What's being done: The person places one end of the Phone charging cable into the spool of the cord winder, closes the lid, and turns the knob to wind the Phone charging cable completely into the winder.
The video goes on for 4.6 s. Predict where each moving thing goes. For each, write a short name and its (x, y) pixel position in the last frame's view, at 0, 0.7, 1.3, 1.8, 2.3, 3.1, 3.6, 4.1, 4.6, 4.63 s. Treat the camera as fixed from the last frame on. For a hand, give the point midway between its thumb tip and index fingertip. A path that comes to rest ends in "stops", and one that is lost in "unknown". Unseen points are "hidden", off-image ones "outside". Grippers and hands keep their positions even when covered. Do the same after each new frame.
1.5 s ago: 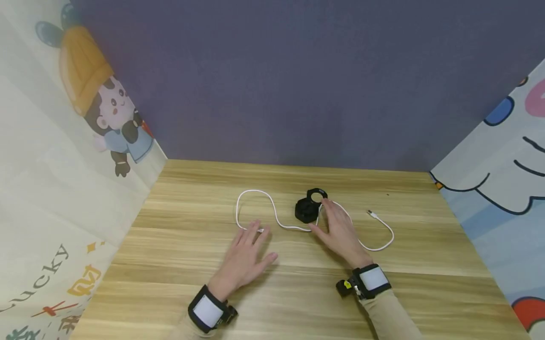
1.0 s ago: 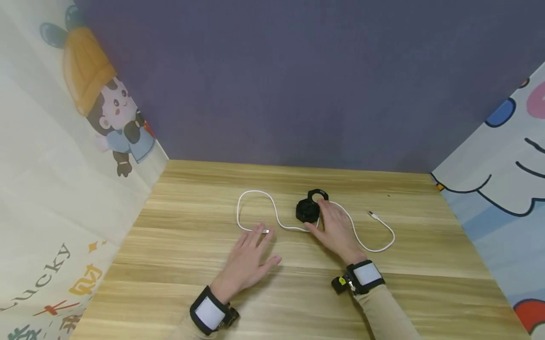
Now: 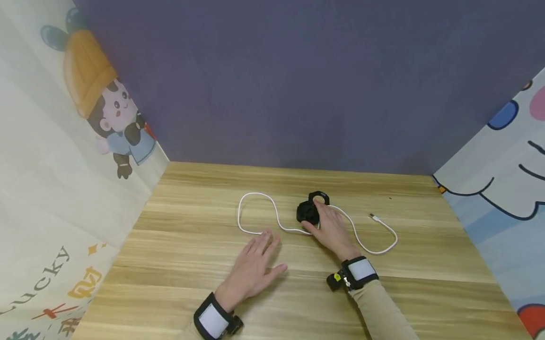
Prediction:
black cord winder: (309, 210) (309, 210) (308, 208) (306, 212) (302, 221) (293, 239) (293, 246) (294, 253) stops
left hand: (284, 253) (286, 257) (283, 246) (281, 240) (280, 237) (285, 241) (286, 247) (287, 254) stops
right hand: (311, 212) (311, 211) (311, 210) (309, 214) (306, 226) (296, 245) (295, 251) (297, 260) stops

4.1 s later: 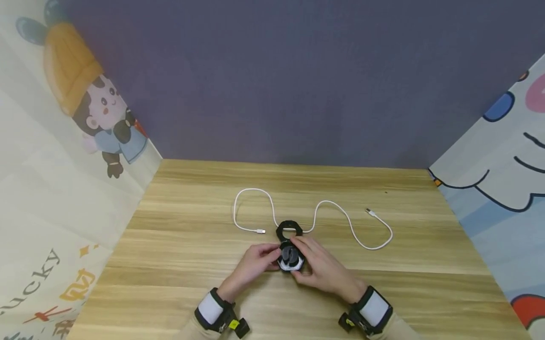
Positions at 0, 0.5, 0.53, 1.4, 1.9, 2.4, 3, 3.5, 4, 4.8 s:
left hand: (283, 251) (285, 254) (285, 255) (288, 257) (289, 257) (291, 259) stops

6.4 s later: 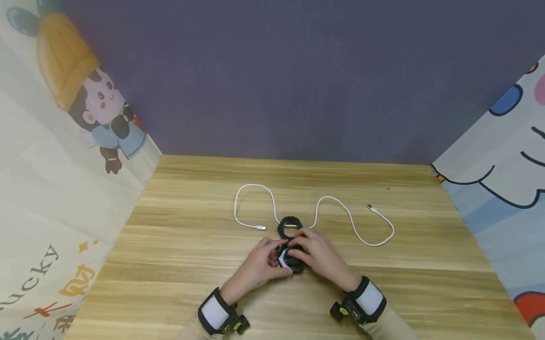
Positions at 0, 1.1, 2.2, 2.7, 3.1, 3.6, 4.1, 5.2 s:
left hand: (293, 259) (292, 259) (292, 258) (293, 258) (292, 257) (290, 255) (273, 231) (280, 222)
right hand: (291, 252) (292, 254) (294, 255) (293, 253) (301, 240) (311, 233) (319, 226) (312, 223)

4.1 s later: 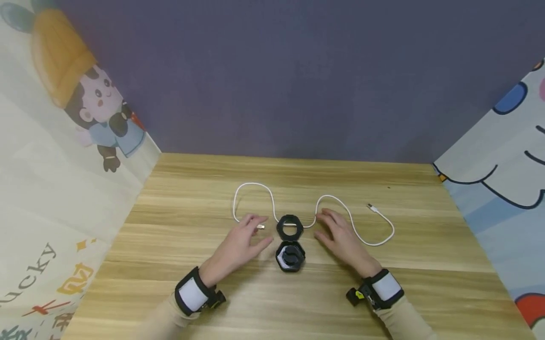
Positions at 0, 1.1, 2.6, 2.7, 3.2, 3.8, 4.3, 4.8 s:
white phone charging cable: (310, 226) (303, 221) (303, 180) (302, 181) (303, 178) (308, 175) (312, 173) (316, 171)
left hand: (271, 231) (279, 221) (277, 180) (275, 180) (267, 177) (252, 175) (245, 174) (236, 169)
right hand: (319, 226) (311, 223) (323, 185) (324, 184) (340, 180) (364, 175) (384, 173) (405, 170)

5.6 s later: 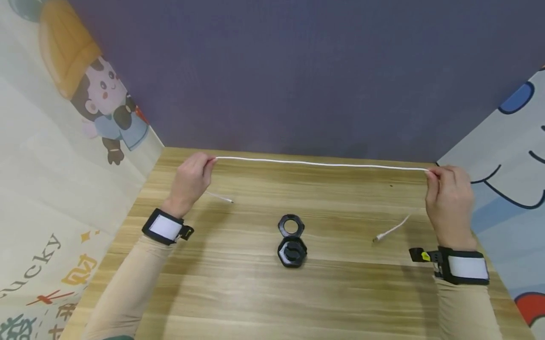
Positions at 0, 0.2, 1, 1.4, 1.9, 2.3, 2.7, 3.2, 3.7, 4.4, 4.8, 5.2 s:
white phone charging cable: (320, 164) (321, 164) (323, 166) (324, 167) (324, 172) (318, 171) (309, 179) (303, 193) (301, 201) (292, 203) (266, 197) (268, 197)
left hand: (215, 160) (211, 158) (201, 158) (198, 158) (197, 160) (192, 162) (192, 166) (199, 172) (206, 177) (209, 179) (215, 181) (232, 183)
right hand: (436, 170) (441, 170) (461, 174) (465, 176) (457, 179) (443, 174) (423, 185) (403, 207) (392, 219) (390, 217) (366, 202) (329, 191)

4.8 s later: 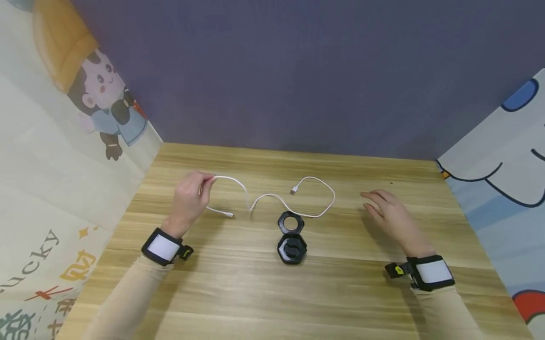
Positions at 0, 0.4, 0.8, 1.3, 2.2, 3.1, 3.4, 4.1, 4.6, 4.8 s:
white phone charging cable: (266, 195) (268, 194) (277, 196) (295, 198) (325, 196) (335, 198) (340, 198) (337, 205) (325, 204) (325, 204)
left hand: (214, 177) (231, 180) (253, 182) (265, 187) (260, 199) (256, 200) (257, 201) (259, 201) (271, 200) (277, 200)
right hand: (367, 200) (330, 188) (291, 190) (296, 189) (329, 199) (344, 201) (350, 200) (352, 205) (340, 202) (331, 196)

